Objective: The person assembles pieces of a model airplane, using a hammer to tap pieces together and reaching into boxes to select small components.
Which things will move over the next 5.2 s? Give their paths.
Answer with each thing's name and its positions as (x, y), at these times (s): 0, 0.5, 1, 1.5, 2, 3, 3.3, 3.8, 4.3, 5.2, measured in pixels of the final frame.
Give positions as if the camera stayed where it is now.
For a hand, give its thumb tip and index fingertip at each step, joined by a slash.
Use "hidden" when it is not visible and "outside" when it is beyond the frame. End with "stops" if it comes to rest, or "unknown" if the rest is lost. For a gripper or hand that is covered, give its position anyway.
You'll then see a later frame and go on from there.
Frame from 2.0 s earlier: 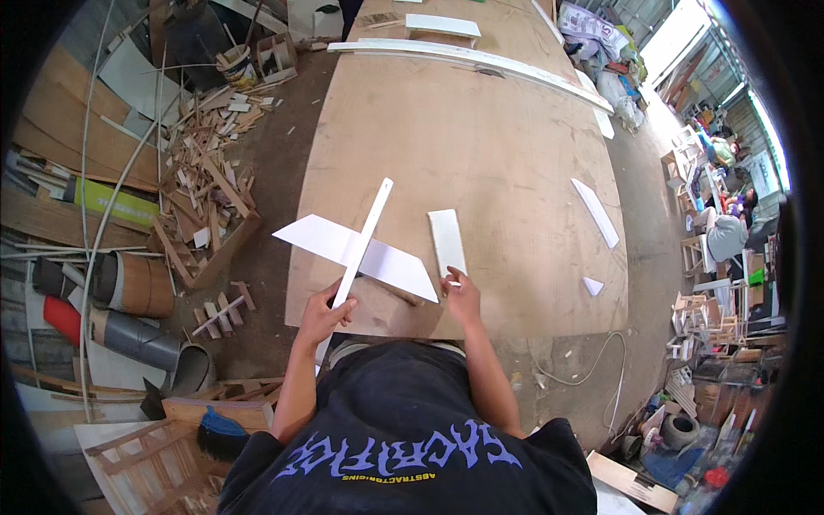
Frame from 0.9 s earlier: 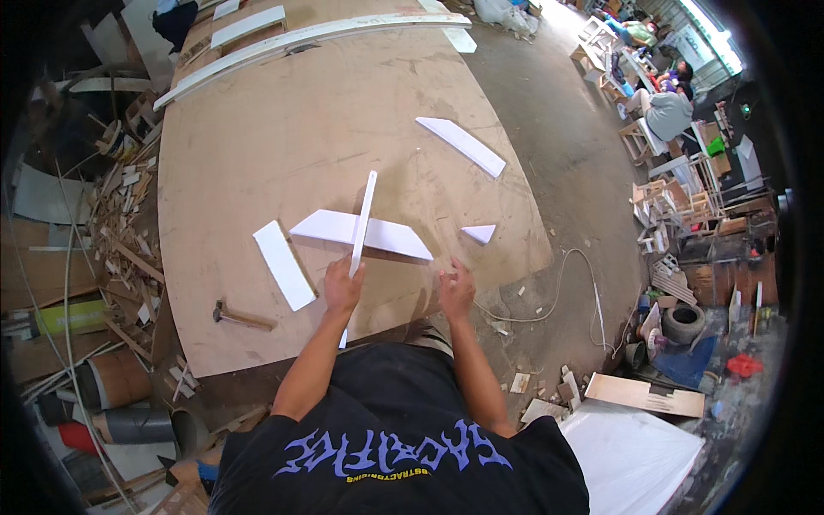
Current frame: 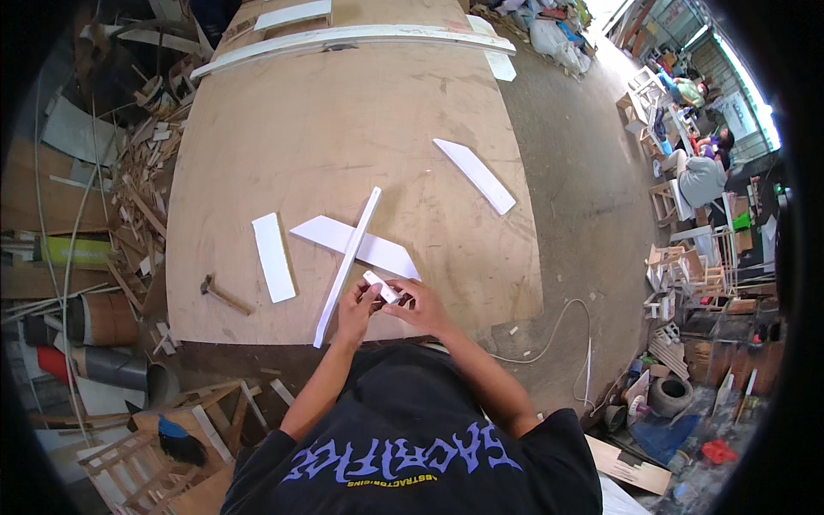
white model airplane body with wing: (354, 245) (360, 246) (367, 262) (372, 264) (370, 265) (367, 266) stops
small white triangular tail fin: (381, 287) (427, 269) (442, 239) (421, 246) (422, 236) stops
left hand: (375, 286)/(377, 280) (349, 287)/(342, 269) (336, 294)/(335, 274) (396, 278)/(388, 254) (404, 253)/(404, 241) (400, 256)/(397, 245) (397, 252)/(394, 248) (398, 252)/(395, 250) (397, 252)/(393, 248) (402, 254)/(398, 240)
right hand: (387, 304)/(391, 285) (429, 279)/(428, 274) (448, 250)/(453, 234) (430, 246)/(424, 239) (434, 242)/(426, 225) (425, 240)/(419, 227) stops

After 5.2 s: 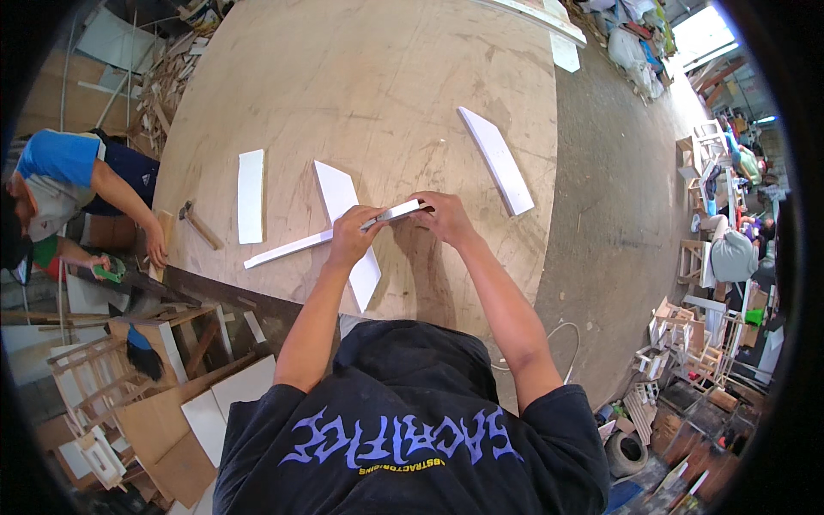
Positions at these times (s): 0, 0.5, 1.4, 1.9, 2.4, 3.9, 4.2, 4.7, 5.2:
hammer with wooden handle: (198, 225) (198, 225) (198, 225) (198, 225) (198, 225) (216, 228) (298, 260) (403, 245) (384, 233)
left hand: (384, 224)/(384, 208) (384, 224)/(381, 209) (378, 217)/(376, 213) (383, 222)/(380, 210) (386, 222)/(380, 209) (227, 268)/(232, 261) (285, 255)/(288, 247) (388, 232)/(383, 209) (390, 227)/(387, 214)
right hand: (413, 215)/(410, 200) (413, 216)/(408, 201) (412, 214)/(405, 203) (413, 214)/(407, 201) (414, 212)/(408, 198) (245, 243)/(256, 250) (330, 283)/(337, 281) (411, 272)/(419, 258) (405, 264)/(411, 235)

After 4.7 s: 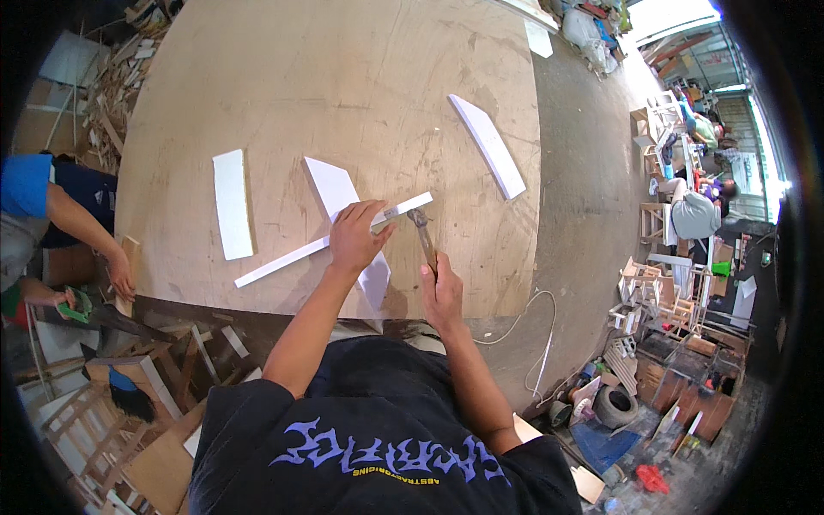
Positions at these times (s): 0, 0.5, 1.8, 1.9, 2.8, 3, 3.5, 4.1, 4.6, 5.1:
white model airplane body with wing: (345, 232) (348, 229) (346, 229) (345, 229) (370, 221) (361, 219) (362, 221) (373, 216) stops
small white triangular tail fin: (409, 205) (418, 203) (414, 205) (411, 204) (432, 200) (422, 193) (424, 201) (435, 199) stops
hammer with wooden handle: (426, 241) (408, 231) (416, 241) (441, 236) (462, 199) (454, 194) (506, 207) (493, 166) (487, 155) (484, 157)
left hand: (390, 227)/(384, 203) (391, 221)/(388, 208) (392, 224)/(388, 209) (392, 222)/(386, 208) (410, 217)/(409, 200) (401, 209)/(399, 193) (410, 215)/(407, 198) (421, 214)/(423, 197) stops
right hand: (425, 266)/(429, 250) (418, 258)/(422, 228) (420, 265)/(425, 241) (436, 259)/(439, 253) (416, 222)/(436, 219) (414, 221)/(432, 215) (452, 227)/(464, 226) (441, 209)/(452, 203) stops

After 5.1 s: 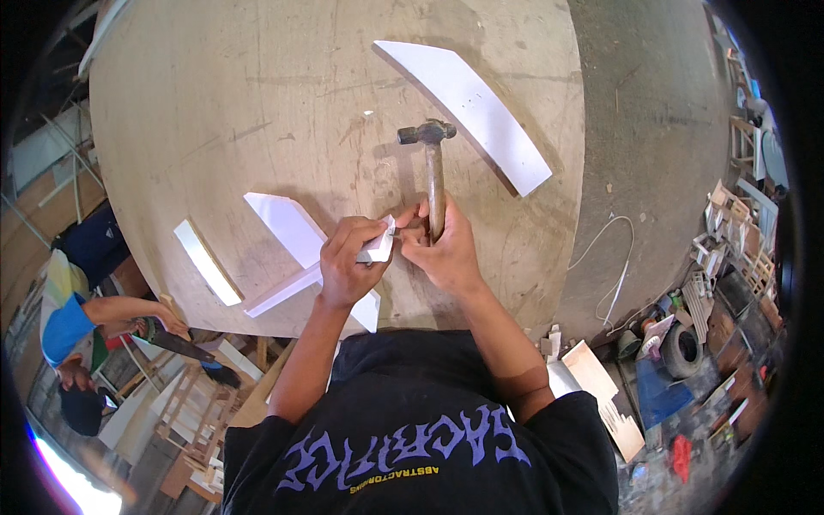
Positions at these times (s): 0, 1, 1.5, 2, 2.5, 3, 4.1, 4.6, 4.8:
hammer with wooden handle: (434, 175) (441, 176) (444, 176) (446, 177) (432, 173) (467, 214) (443, 256) (432, 265) (430, 265)
right hand: (403, 238)/(422, 215) (403, 235)/(425, 216) (400, 234)/(425, 215) (404, 233)/(426, 215) (400, 235)/(421, 216) (447, 246)/(444, 245) (435, 284)/(444, 250) (430, 290)/(443, 255) (429, 292)/(442, 258)

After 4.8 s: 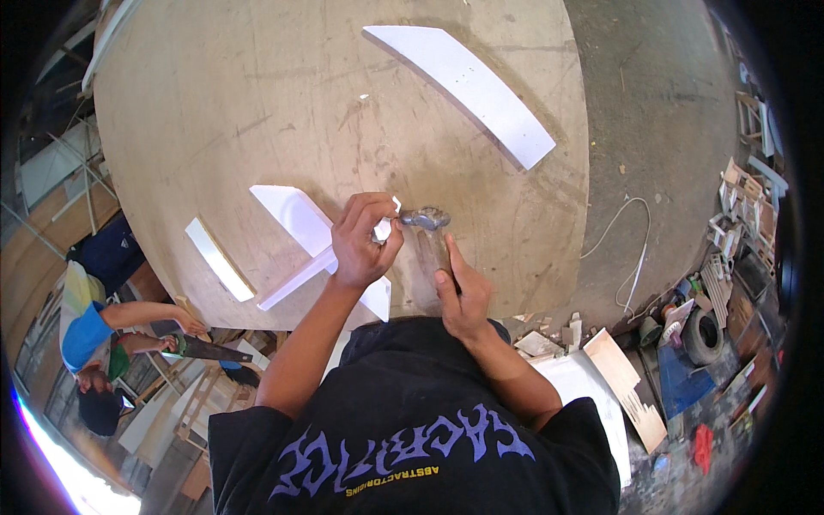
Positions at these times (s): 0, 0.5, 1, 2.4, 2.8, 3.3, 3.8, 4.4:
small white triangular tail fin: (382, 229) (383, 229) (386, 219) (388, 210) stops
hammer with wooden handle: (438, 248) (442, 252) (448, 241) (438, 239) (452, 237) (460, 243) (429, 238) (440, 238)
left hand: (393, 220)/(392, 211) (393, 218)/(391, 210) (398, 219)/(379, 206) stops
right hand: (438, 276)/(450, 240) (438, 275)/(451, 239) (440, 269)/(451, 235) (433, 266)/(447, 234) (432, 267)/(449, 235) (430, 268)/(447, 237) (418, 264)/(438, 232) (418, 267)/(435, 236)

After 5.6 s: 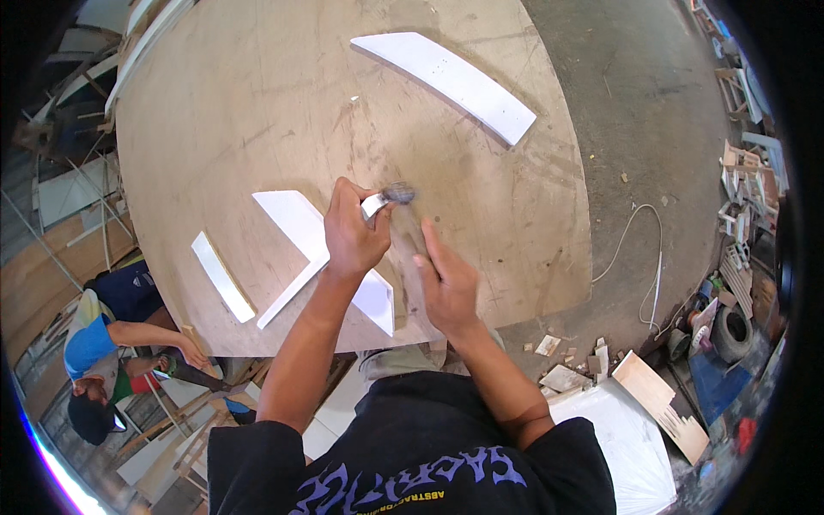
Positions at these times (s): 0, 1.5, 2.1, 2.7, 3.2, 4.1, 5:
hammer with wooden handle: (411, 227) (425, 218) (420, 221) (407, 225) (424, 218) (425, 213) (455, 238)
left hand: (385, 204)/(371, 194) (389, 204)/(369, 198) (387, 206)/(368, 199) (386, 205)/(367, 200) (388, 204)/(368, 198) (387, 204)/(365, 196) (350, 239)/(337, 219)
right hand: (419, 259)/(428, 219) (423, 255)/(435, 215) (423, 257)/(435, 217) (414, 257)/(421, 218) (424, 255)/(437, 212) (430, 249)/(441, 210) (467, 258)/(471, 230)

